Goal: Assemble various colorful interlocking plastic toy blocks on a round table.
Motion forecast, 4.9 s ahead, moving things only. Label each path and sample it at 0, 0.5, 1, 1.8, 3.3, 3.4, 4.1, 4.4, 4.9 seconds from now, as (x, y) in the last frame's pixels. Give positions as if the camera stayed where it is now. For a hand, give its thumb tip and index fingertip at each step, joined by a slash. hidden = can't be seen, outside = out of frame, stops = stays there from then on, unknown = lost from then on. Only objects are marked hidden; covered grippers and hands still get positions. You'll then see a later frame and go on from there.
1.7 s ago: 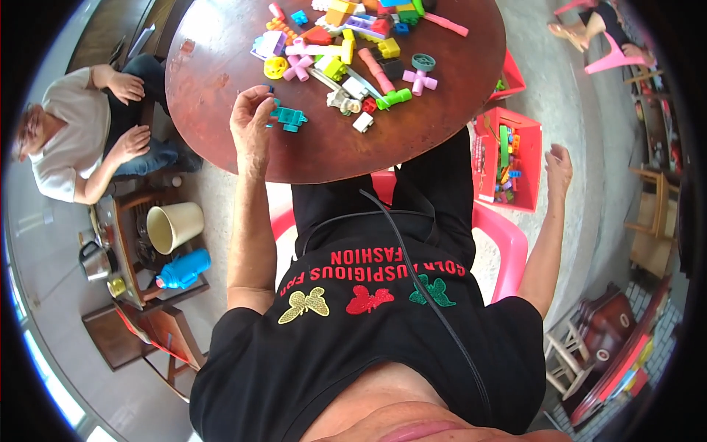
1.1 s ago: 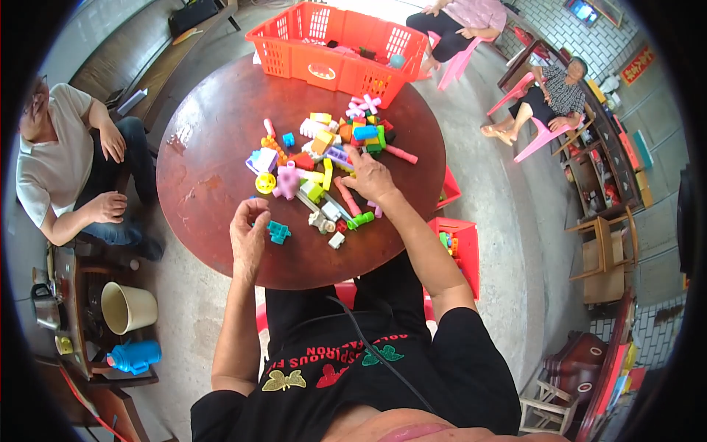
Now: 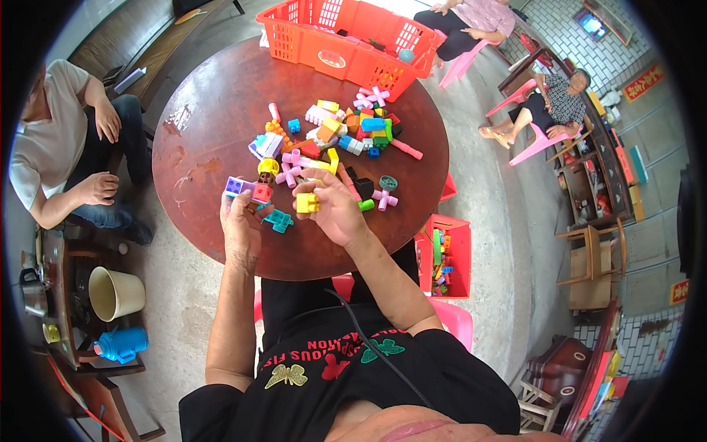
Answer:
long lavender block: (236, 188) (276, 191) (285, 194) (294, 210) hidden hidden (297, 205) (284, 211) (266, 188)
yellow and blue block stack: hidden hidden hidden hidden (302, 208) (302, 211) (303, 197) (288, 199) (279, 188)
small red block: (262, 192) (321, 252) stops
small yellow block: (307, 203) (310, 226) (326, 231) stops
left hand: (247, 192)/(246, 182) (282, 198)/(272, 178) (262, 186)/(268, 175) (285, 206)/(288, 195) (310, 226)/(298, 217) (312, 226)/(302, 219) (285, 191)/(287, 181) (276, 195)/(281, 186) (261, 190)/(270, 183)
right hand: (314, 191)/(301, 174) (293, 206)/(292, 201) (307, 198)/(304, 196) (295, 205)/(293, 203) (308, 214)/(318, 215) (310, 214)/(319, 216) (310, 212)/(306, 207) (293, 205)/(296, 206) (273, 205)/(274, 192)

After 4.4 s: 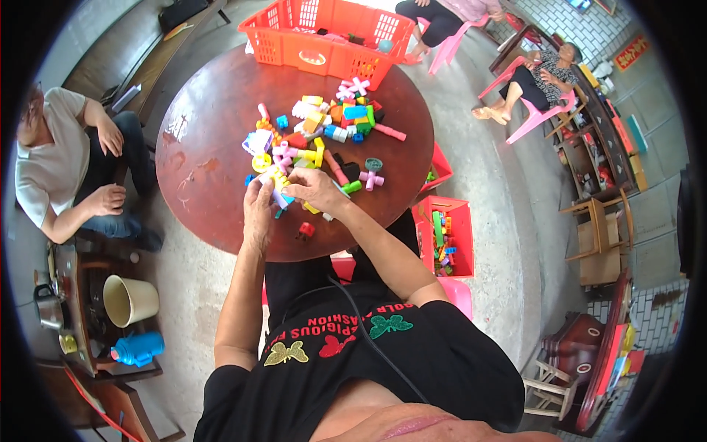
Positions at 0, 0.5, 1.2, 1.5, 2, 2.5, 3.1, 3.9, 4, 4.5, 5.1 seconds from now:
long lavender block: (278, 198) (260, 177) (257, 178) (241, 177) (248, 175) (249, 180) (354, 176) (474, 227) (462, 229) hidden hidden
yellow and blue block stack: (281, 186) (271, 176) (271, 179) (279, 172) (277, 200) (287, 179) (376, 186) (479, 270) (472, 268) (469, 267) (466, 266)
small yellow block: (312, 207) (312, 207) (312, 207) (312, 207) (283, 216) (288, 198) (395, 206) (475, 281) (469, 280) hidden hidden
left hand: (269, 183)/(273, 175) (255, 180)/(263, 173) (254, 175)/(267, 182) (228, 175)/(247, 172) (247, 172)/(254, 175) (234, 172)/(254, 171) (360, 192)/(360, 169) (478, 231)/(469, 219) (468, 234)/(461, 222) (469, 175)/(468, 150) (340, 191)/(342, 163)
right hand: (284, 190)/(288, 191) (266, 192)/(268, 181) (267, 187)/(264, 188) (279, 172)/(272, 168) (264, 198)/(268, 195) (287, 156)/(275, 161) (367, 188)/(362, 176) (474, 262)/(480, 258) (468, 262)/(473, 258) (492, 253)/(488, 253) (475, 255)/(465, 253)

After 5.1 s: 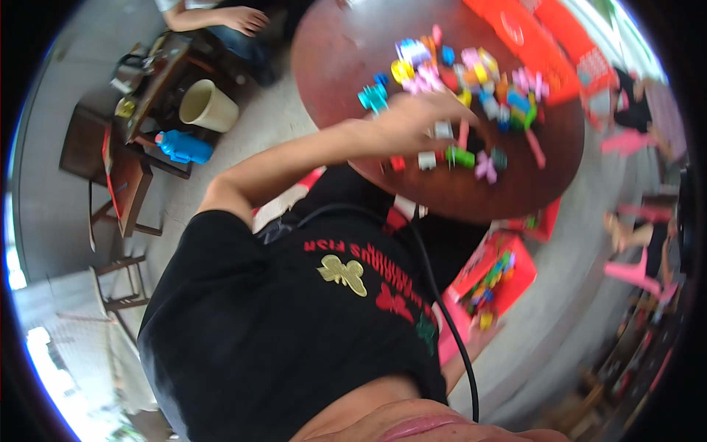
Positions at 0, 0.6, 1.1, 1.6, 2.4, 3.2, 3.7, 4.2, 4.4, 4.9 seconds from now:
small red block: (398, 164) (404, 139) (409, 121) (407, 133) (377, 77) hidden hidden hidden hidden hidden
grey metal tweezers: (449, 142) (449, 142) (449, 142) (475, 139) (362, 51) stops
left hand: (449, 147)/(470, 123) (400, 165)/(416, 149) (404, 126)/(415, 115) (406, 138)/(415, 123) (378, 86)/(379, 69) (515, 81)/(519, 77) unknown
right hand: (500, 321)/(495, 310) (523, 282)/(539, 282) (459, 156)/(468, 143) (482, 154)/(482, 145) (394, 46)/(398, 40) unknown

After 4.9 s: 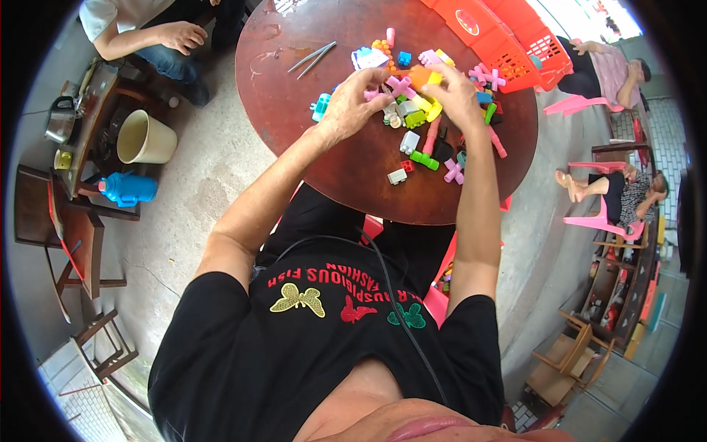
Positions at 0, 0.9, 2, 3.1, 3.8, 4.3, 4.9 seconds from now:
yellow square block: (434, 80) (503, 219) (467, 305) hidden hidden hidden hidden
orange block: (419, 77) (435, 161) (501, 264) hidden hidden hidden hidden
golden yellow block: hidden hidden hidden (483, 111) (405, 139) (388, 138) (422, 171)
dark green block: (482, 121) (482, 121) (482, 121) hidden (416, 149) (427, 163) (434, 184)
left hand: (390, 96)/(387, 78) (463, 162)/(460, 152) (500, 280)/(508, 261) (387, 135)/(393, 126) (401, 141)/(399, 141) (391, 132)/(392, 132) (412, 193)/(418, 177)
right hand: (424, 88)/(429, 68) (506, 216)/(505, 209) (465, 309)/(473, 308) (473, 110)/(490, 105) (394, 157)/(407, 132) (413, 170)/(421, 145) (435, 194)/(449, 175)

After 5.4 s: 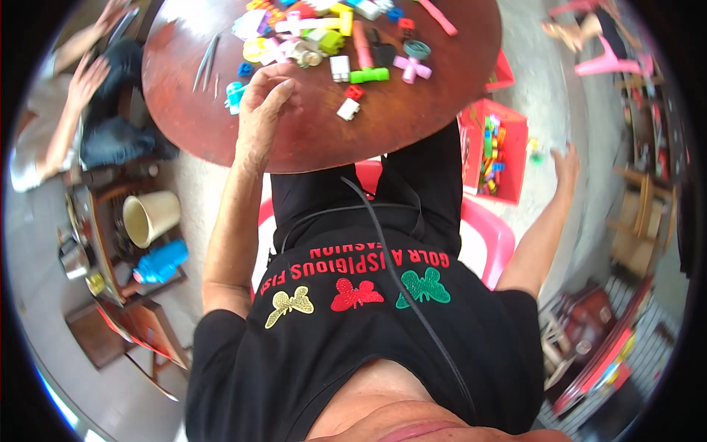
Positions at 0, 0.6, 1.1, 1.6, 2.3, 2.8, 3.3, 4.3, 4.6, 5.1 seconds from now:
small sky blue block: (350, 2) (350, 2) (333, 10) (304, 79) (283, 90) (276, 91) (268, 98) hidden hidden hidden
white block: (365, 9) (366, 9) (346, 22) (322, 73) (310, 88) (278, 91) (266, 98) hidden hidden hidden
left hand: (287, 83)/(291, 70) (268, 76)/(264, 63) (284, 71)/(279, 61) (307, 86)/(298, 74) (309, 87)/(296, 86) (254, 75)/(277, 63) (256, 77)/(268, 65) (537, 153)/(554, 126) (480, 105)/(495, 80) (455, 88)/(465, 54)
right hand: (552, 150)/(569, 141) (370, 6)/outside (341, 21)/(341, 15) (315, 74)/(312, 67) (308, 78)/(307, 81) (273, 104)/(270, 81) (266, 106)/(254, 82) (529, 173)/(540, 164) (508, 172)/(513, 166) (515, 163)/(517, 162)

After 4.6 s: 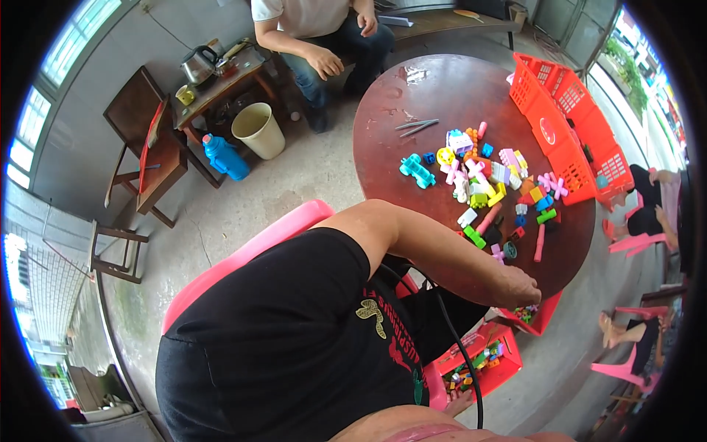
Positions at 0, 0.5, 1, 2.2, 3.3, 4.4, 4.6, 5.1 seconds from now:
blue and white block piece: hidden hidden hidden hidden (452, 131) (457, 189) (455, 194) (465, 196)
left hand: (510, 313)/(532, 307) (509, 289)/(532, 278) (511, 278)/(534, 266) (417, 150)/(416, 127) (439, 154)/(442, 149) (463, 194)/(462, 187) (461, 203)/(460, 197) (462, 206)/(466, 201)
right hand: (474, 385)/(480, 386) (485, 383)/(486, 385) (492, 378)/(496, 380) (536, 228)/(545, 216) (449, 156)/(452, 141) (443, 205)/(468, 187) (444, 208)/(462, 192) (466, 200)/(469, 196)

